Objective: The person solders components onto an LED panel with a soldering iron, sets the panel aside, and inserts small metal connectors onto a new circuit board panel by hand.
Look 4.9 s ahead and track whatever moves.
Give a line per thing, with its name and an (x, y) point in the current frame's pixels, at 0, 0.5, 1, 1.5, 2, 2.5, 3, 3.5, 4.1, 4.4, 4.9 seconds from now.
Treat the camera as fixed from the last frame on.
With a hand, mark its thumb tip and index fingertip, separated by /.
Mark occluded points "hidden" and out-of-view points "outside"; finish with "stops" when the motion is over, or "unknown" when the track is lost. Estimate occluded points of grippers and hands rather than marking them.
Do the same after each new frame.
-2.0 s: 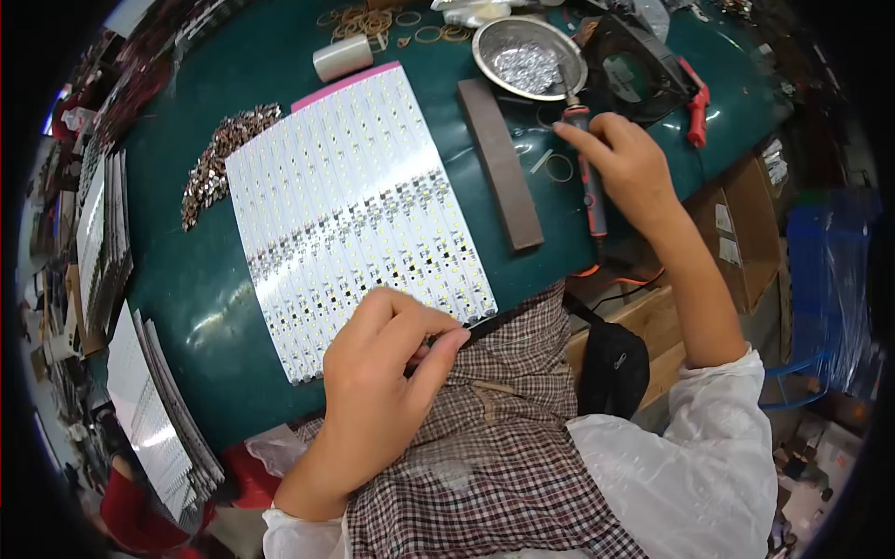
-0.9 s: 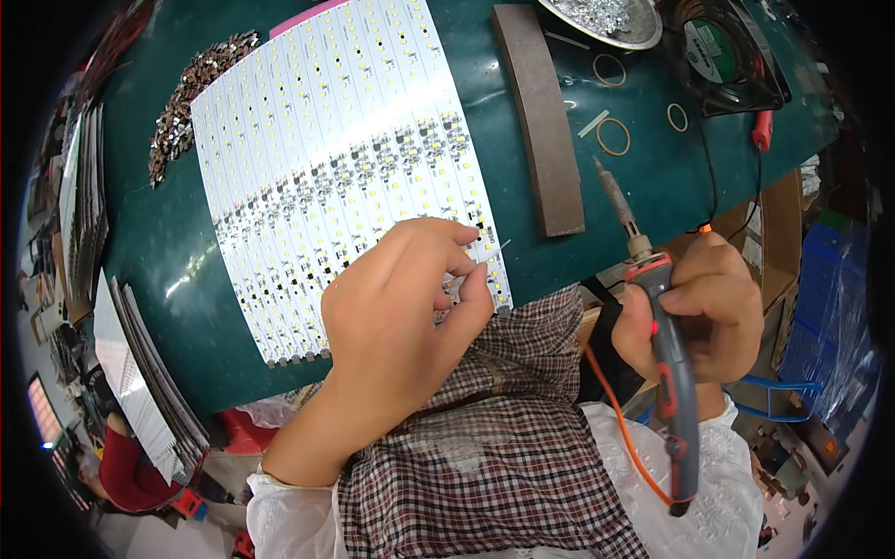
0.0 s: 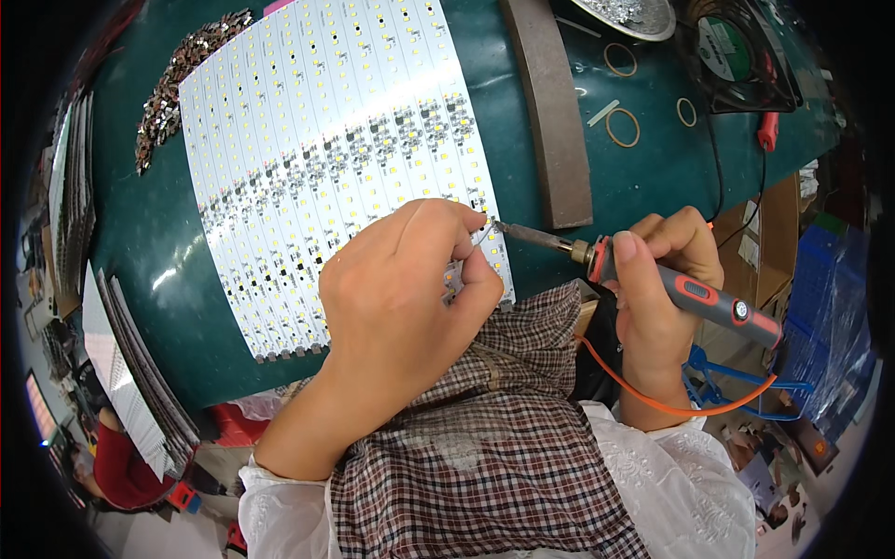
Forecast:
grey and red soldering iron: (646, 275) (646, 277) (644, 283) (647, 290) (621, 294) (620, 303) (610, 305) (599, 307) (601, 310) (606, 313) (573, 317)
thin solder wire: (473, 246) (474, 246) (471, 250) (446, 258) (446, 254) (445, 257) (415, 268) (416, 264) (397, 270) (387, 273) (395, 265)
left hand: (459, 254)/(464, 247) (462, 258)/(468, 234) (460, 248)/(462, 251) (441, 263)/(446, 240) (436, 249)/(438, 253) (443, 246)/(444, 249) (423, 263)/(414, 258) (422, 249)/(421, 251) (422, 257)/(414, 256) (406, 268)/(393, 262) (404, 261)/(394, 255)
right hand: (613, 234)/(647, 256) (613, 238)/(644, 255) (611, 249)/(645, 263) (614, 249)/(646, 263) (579, 259)/(620, 266) (576, 268)/(619, 276) (562, 276)/(606, 277) (548, 278)/(592, 279) (554, 282)/(595, 283) (559, 284)/(603, 283) (515, 290)/(562, 286)

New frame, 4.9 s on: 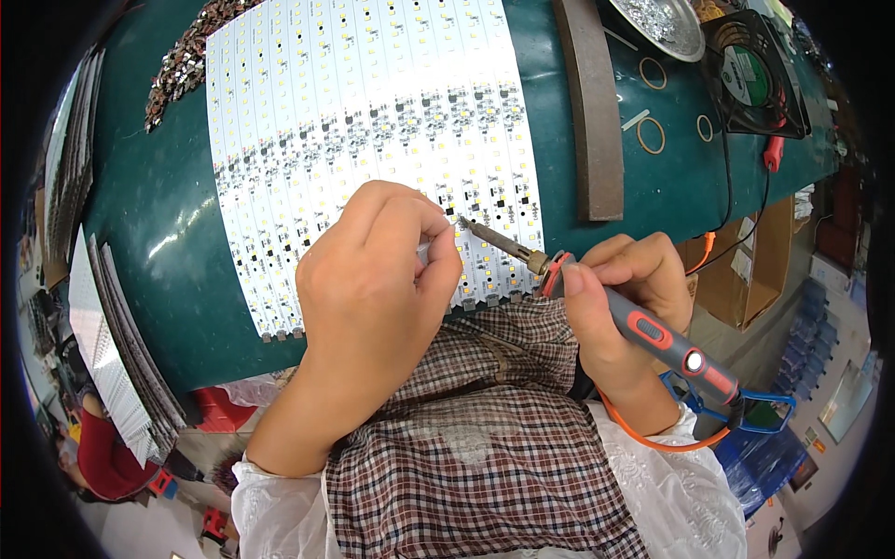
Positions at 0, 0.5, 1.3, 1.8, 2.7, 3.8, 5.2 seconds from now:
grey and red soldering iron: (608, 303) (607, 309) (585, 308) (584, 314) (590, 314) (560, 317) (565, 312)
thin solder wire: (431, 243) (422, 245) (407, 249) (397, 253) (380, 261) hidden hidden
left hand: (438, 240)/(433, 232) (437, 233)/(434, 233) (411, 243)/(406, 240) (418, 245)/(415, 241) (387, 253)/(377, 251) (399, 250)/(391, 246) (385, 243)/(375, 242)
right hand: (554, 275)/(599, 273) (559, 286)/(600, 283) (532, 282)/(575, 280) (534, 288)/(578, 283) (542, 283)/(585, 283) (510, 291)/(555, 288) (517, 282)/(560, 283)

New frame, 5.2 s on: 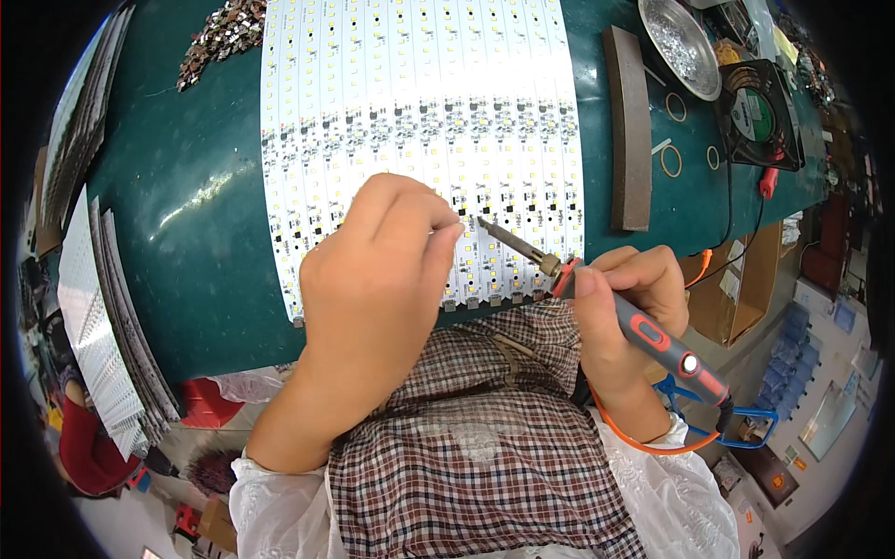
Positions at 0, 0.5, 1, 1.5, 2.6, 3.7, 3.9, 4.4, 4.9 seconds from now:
grey and red soldering iron: (611, 306) (606, 310) (579, 328) (595, 319) (584, 317) (561, 318) (562, 319) (566, 317) (538, 318)
thin solder wire: hidden hidden hidden (428, 245) hidden (402, 251) (392, 253) (369, 257) (378, 249)
left hand: (444, 233)/(441, 230) (391, 263)/(378, 258) (405, 252)/(395, 246) (426, 246)/(417, 246) (428, 239)/(423, 239) (406, 244)/(399, 242) (403, 237)/(402, 238) (377, 250)/(367, 252) (380, 243)/(374, 245)
right hand: (570, 278)/(607, 281) (565, 269)/(595, 269) (514, 300)/(561, 292) (554, 283)/(589, 291) (540, 294)/(578, 289) (513, 294)/(556, 285) (513, 297)/(556, 289) (519, 297)/(563, 287) (488, 298)/(531, 284)

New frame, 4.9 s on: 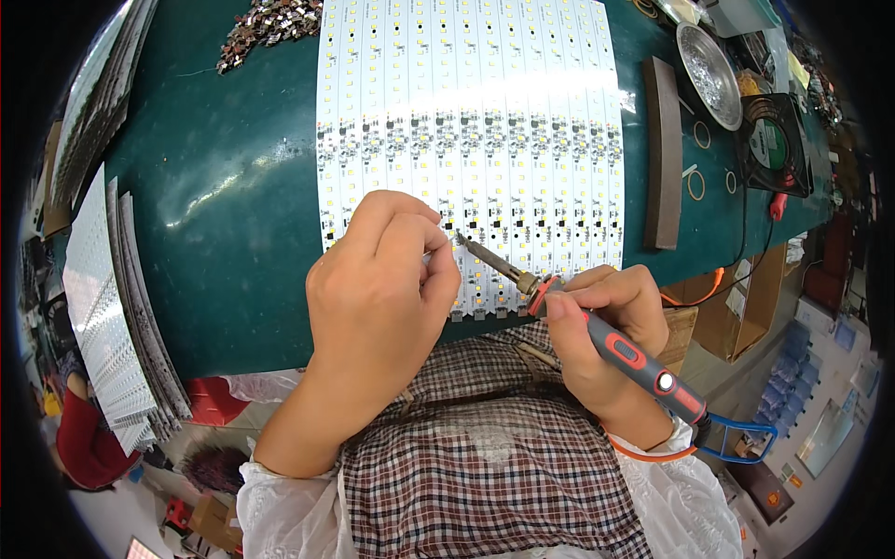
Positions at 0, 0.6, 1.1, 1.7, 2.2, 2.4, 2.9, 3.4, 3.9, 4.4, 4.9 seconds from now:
grey and red soldering iron: (585, 324) (591, 325) (566, 325) (564, 328) (563, 328) (544, 323) stops
thin solder wire: (432, 253) (412, 259) (403, 256) (389, 259) (377, 261) (380, 262) (382, 268) (356, 263) (366, 267) (385, 264) (356, 268)
left hand: (432, 248)/(430, 249) (428, 252)/(419, 252) (405, 244)/(400, 248) (416, 253)/(407, 252) (383, 251)/(378, 252) (388, 253)/(379, 254) (392, 255)/(384, 259) (364, 256)/(357, 257) (373, 257)/(363, 261) (391, 255)/(382, 256) (369, 257)/(359, 258)
right hand: (539, 304)/(579, 293) (545, 307)/(586, 297) (516, 308)/(559, 299) (516, 313)/(560, 301) (513, 312)/(559, 297) (493, 306)/(540, 297) (492, 308)/(540, 297) (500, 302)/(541, 295) (499, 301)/(543, 295) (501, 302)/(543, 296) (498, 310)/(540, 297)

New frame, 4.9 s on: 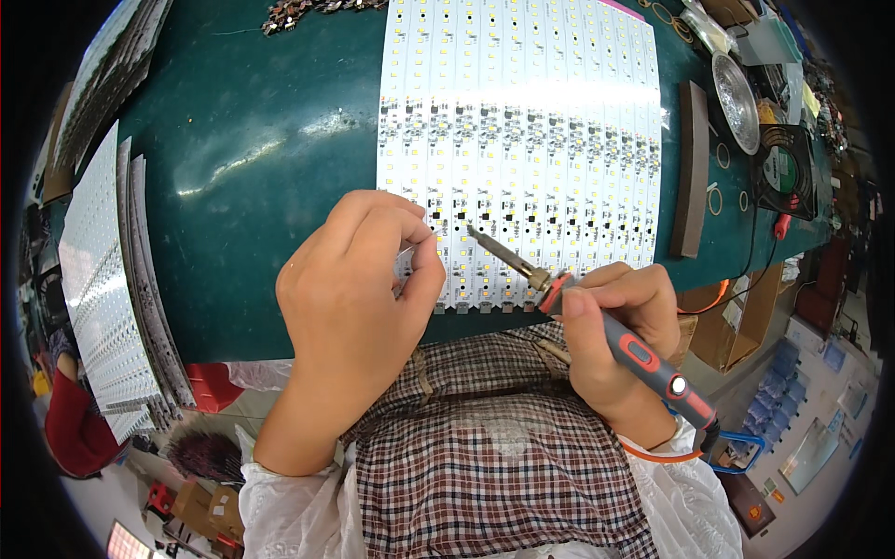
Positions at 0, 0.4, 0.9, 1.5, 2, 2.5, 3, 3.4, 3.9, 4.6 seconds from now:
grey and red soldering iron: (598, 319) (576, 315) (573, 319) (582, 319) (553, 314) (553, 319) (556, 317) (531, 311) (532, 315) (546, 312)
thin solder wire: (408, 252) (415, 248) (400, 249) (382, 250) (386, 249) (374, 249) (362, 250) stops
left hand: (420, 242)/(415, 241) (420, 237)/(417, 240) (426, 240)/(421, 238) (398, 243)/(387, 241) (390, 235)/(388, 236) (397, 236)/(394, 232) (374, 240)/(365, 239) (374, 236)/(369, 232) stops
right hand: (553, 302)/(594, 292) (526, 298)/(571, 288) (522, 303)/(570, 291) (532, 299)/(578, 289) (500, 301)/(546, 289) (499, 305)/(546, 293) (502, 304)/(551, 285) (485, 302)/(526, 283) (488, 304)/(527, 291) (495, 299)/(538, 283)

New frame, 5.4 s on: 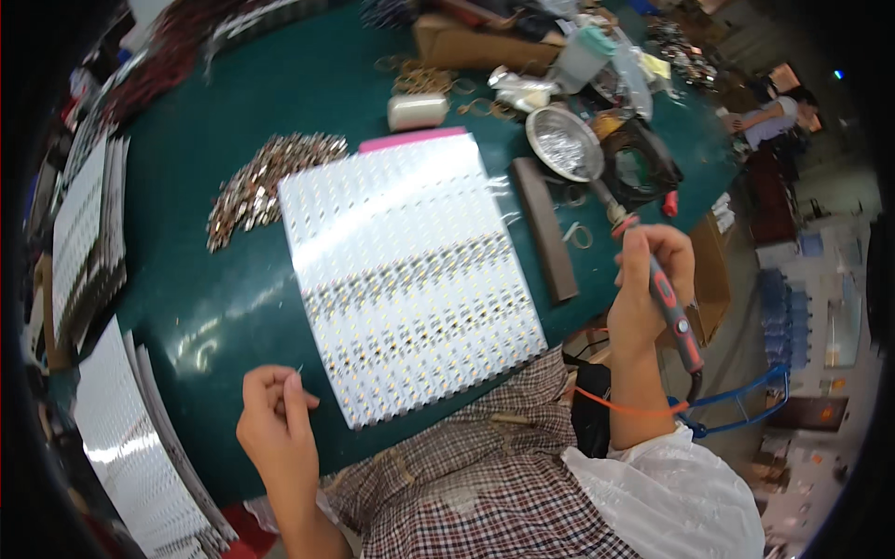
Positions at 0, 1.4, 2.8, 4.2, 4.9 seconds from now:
grey and red soldering iron: (652, 271) (609, 278) (599, 294) (582, 334) (435, 377)
left hand: (291, 379)/(291, 377) outside outside outside outside/(376, 555)
right hand: (627, 236)/(638, 233) (592, 258)/(592, 245) (588, 282)/(581, 265) (561, 308)/(557, 290) (419, 395)/(415, 391)

